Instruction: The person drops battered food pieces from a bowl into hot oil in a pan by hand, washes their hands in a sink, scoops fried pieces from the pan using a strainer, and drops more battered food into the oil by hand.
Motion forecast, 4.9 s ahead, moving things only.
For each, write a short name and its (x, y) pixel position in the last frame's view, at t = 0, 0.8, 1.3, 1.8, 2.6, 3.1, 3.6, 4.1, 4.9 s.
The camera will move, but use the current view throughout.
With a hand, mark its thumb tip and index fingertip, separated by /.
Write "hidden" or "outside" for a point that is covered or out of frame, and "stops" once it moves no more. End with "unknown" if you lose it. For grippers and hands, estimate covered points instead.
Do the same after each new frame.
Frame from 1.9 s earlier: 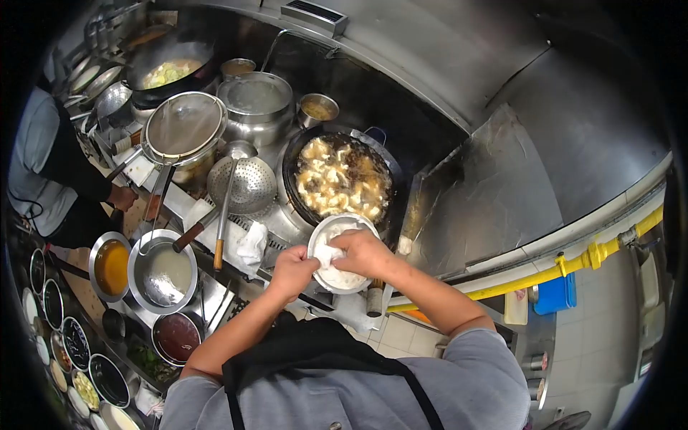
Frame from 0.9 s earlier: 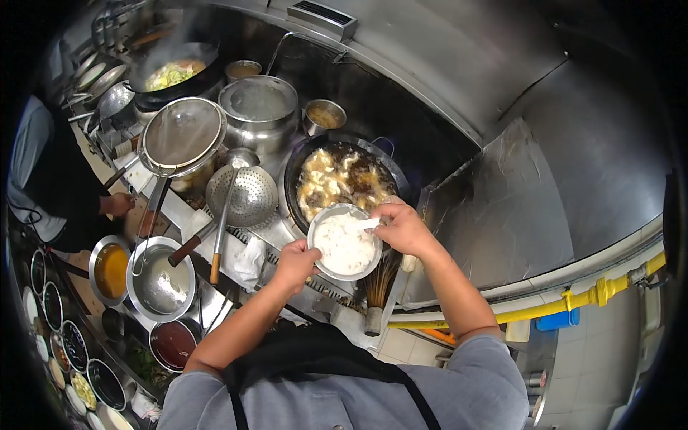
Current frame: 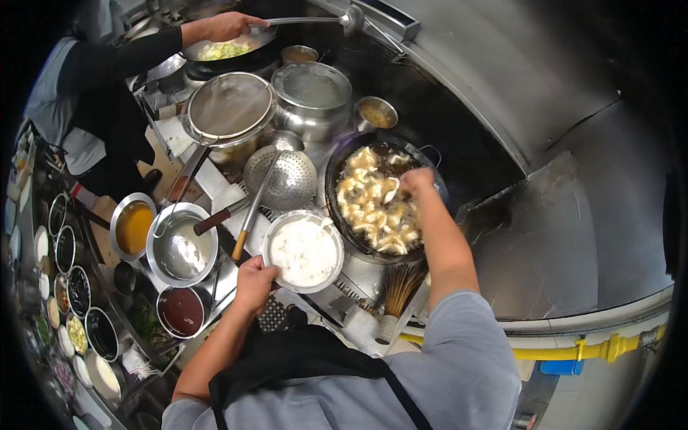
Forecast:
steel bowl of battered food: (303, 252) (359, 257) (329, 259) (373, 281) (375, 247) (349, 246) (343, 253) (374, 260) (386, 250)
battered food piece: (391, 190) (439, 213) hidden hidden hidden hidden hidden hidden hidden
battered food piece: hidden hidden hidden (363, 276) (413, 235) (400, 176) hidden hidden hidden
battered food piece: hidden hidden hidden hidden hidden hidden hidden (414, 239) (392, 238)
left hand: (277, 268)/(280, 266) (333, 262)/(336, 260) (304, 272)/(306, 272) (344, 282)/(338, 284) (346, 252)/(349, 250) (324, 256)/(325, 256) (314, 265)/(316, 264) (348, 265)/(350, 265) (359, 254)/(360, 254)
right hand: (403, 175)/(403, 175) (433, 220)/(435, 212) (472, 176)/(472, 171) (373, 285)/(372, 273) (422, 238)/(416, 229) (400, 176)/(401, 168) (453, 170)/(451, 170) (412, 247)/(411, 238) (402, 242)/(398, 231)

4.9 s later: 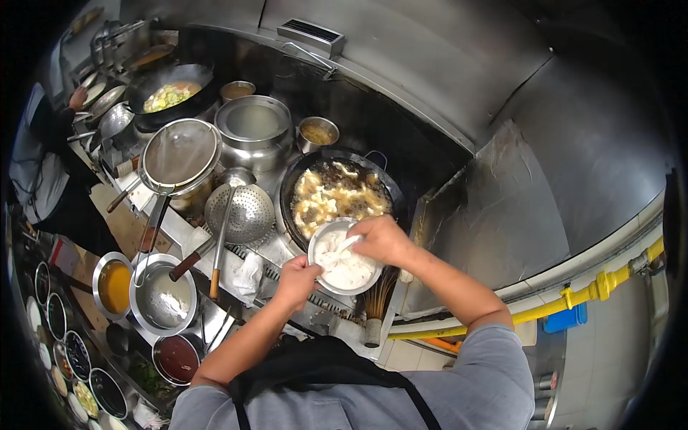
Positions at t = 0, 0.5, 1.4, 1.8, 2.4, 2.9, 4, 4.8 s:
steel bowl of battered food: (345, 257) (304, 258) (324, 250) (292, 246) (276, 253) (322, 239) (326, 229) (261, 271)
battered food piece: (346, 244) (353, 199) hidden hidden hidden hidden hidden hidden
battered food piece: hidden hidden (345, 220) (342, 161) (324, 155) hidden hidden hidden
battered food piece: hidden hidden hidden hidden hidden (341, 227) (388, 159) (351, 151)
left hand: (322, 266)/(322, 266) (282, 274)/(284, 271) (301, 262)/(298, 264) (273, 262)/(273, 261) (259, 273)/(256, 276) (298, 253)/(300, 251) (305, 245)/(307, 241) (242, 297)/(242, 298)
right hand: (356, 245)/(351, 236) (358, 196)/(356, 191) (355, 223)/(343, 215) (358, 158)/(354, 154) (325, 162)/(322, 154) (356, 224)/(345, 220) (403, 147)/(405, 147) (353, 139)/(356, 142)

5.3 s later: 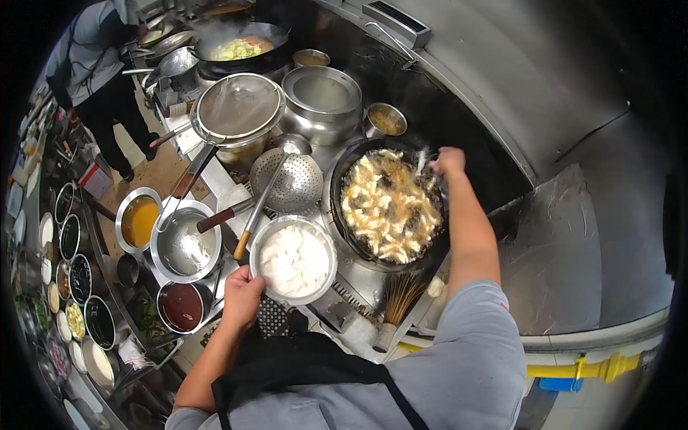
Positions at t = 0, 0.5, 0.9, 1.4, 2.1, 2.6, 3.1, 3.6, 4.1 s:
steel bowl of battered food: (294, 259) (346, 242) (365, 264) (332, 256) (363, 265) (370, 269) (331, 261) (353, 267) (364, 282)
battered food piece: hidden hidden (379, 237) (439, 200) hidden hidden hidden hidden hidden
battered food piece: hidden hidden hidden hidden (364, 256) (410, 249) (404, 203) hidden hidden
left hand: (265, 279)/(264, 280) (317, 253)/(314, 256) (332, 267)/(331, 268) (304, 267)/(304, 269) (332, 271)/(330, 274) (342, 270)/(342, 272) (305, 271)/(303, 273) (325, 271)/(321, 273) (336, 281)/(333, 283)
right hand: (436, 157)/(434, 153) (385, 234)/(388, 217) (394, 243)/(396, 232) (445, 202)/(444, 194) (364, 266)/(366, 251) (431, 245)/(431, 238) (408, 200)/(413, 200) (349, 266)/(350, 255) (364, 283)/(363, 272)

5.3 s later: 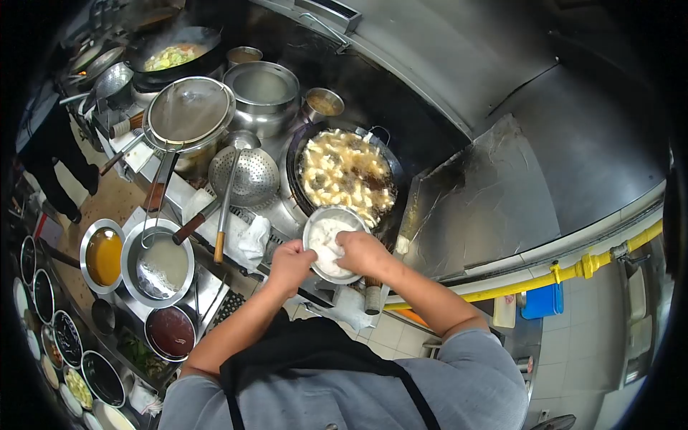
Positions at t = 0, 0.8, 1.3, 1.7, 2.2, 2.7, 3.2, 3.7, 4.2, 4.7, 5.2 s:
steel bowl of battered food: (337, 245) (358, 235) (328, 242) (312, 249) (325, 274) (277, 400) outside outside stops
battered food piece: (335, 249) (385, 213) (360, 176) (410, 176) (399, 187) hidden hidden hidden hidden hidden hidden
left hand: (315, 253)/(312, 257) (332, 244)/(334, 244) (299, 260)/(300, 258) (281, 267)/(284, 263) (287, 297)/(288, 294) (260, 393)/(261, 387) outside (279, 429)/(283, 429) (495, 299)/(492, 296) (495, 224)/(496, 226) (480, 241)/(481, 243)
right hand: (342, 264)/(343, 247) (391, 216)/(387, 209) (374, 171)/(373, 167) (417, 172)/(417, 167) (407, 173)/(407, 169) (283, 369)/(274, 361) outside (450, 348)/(447, 346) (508, 333)/(506, 330) (494, 280)/(491, 279) (479, 243)/(478, 242)

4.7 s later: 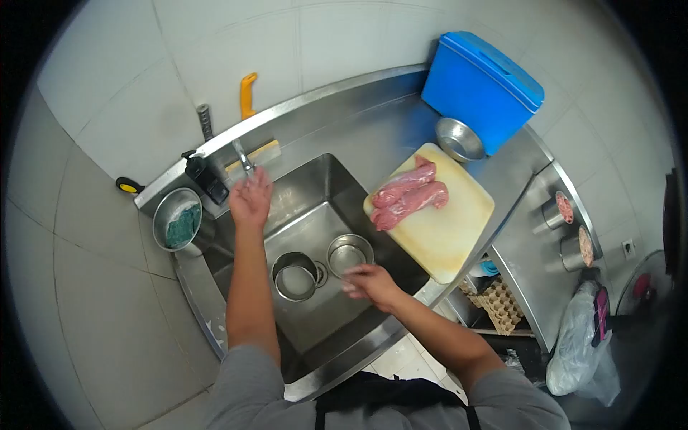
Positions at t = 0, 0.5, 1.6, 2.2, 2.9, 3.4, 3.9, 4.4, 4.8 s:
fine mesh strainer with metal handle: hidden hidden hidden hidden hidden (102, 404) (104, 412) (114, 418) (94, 418)
left hand: (242, 181)/(253, 173) (266, 228)/(273, 223) (314, 337)/(284, 323) outside outside outside outside outside outside
right hand: (347, 278)/(345, 273) (272, 227)/(270, 227) (316, 351)/(309, 322) outside unknown

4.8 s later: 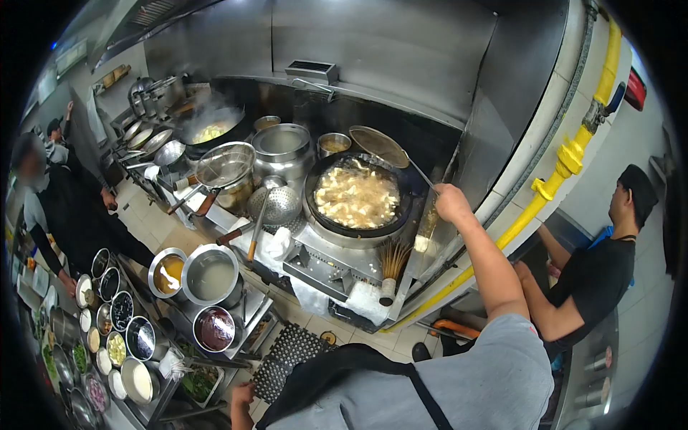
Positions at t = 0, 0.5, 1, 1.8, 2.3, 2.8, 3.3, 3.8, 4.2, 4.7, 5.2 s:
fine mesh strainer with metal handle: (378, 147) (358, 175) (336, 187) (388, 159) (382, 160) (404, 157) (358, 177) (396, 166) (389, 162) (370, 158) (382, 190)
left hand: (254, 385)/(256, 383) (257, 397)/(258, 397) (265, 410)/(265, 410) (264, 417)/(262, 418) (262, 408)/(259, 410) (263, 410)/(262, 412) (261, 412)/(261, 413) (266, 406)/(264, 404) (266, 403)/(266, 403) (210, 269)/(203, 260) (203, 189)/(215, 196)
right hand: (442, 197)/(435, 190) (408, 218)/(403, 215) (402, 251)/(397, 241) (416, 221)/(415, 213) (425, 221)/(420, 214) (428, 212)/(426, 208) (377, 217)/(376, 217) (419, 224)/(417, 218) (424, 229)/(421, 221) (418, 236)/(415, 229) (404, 229)/(400, 230)

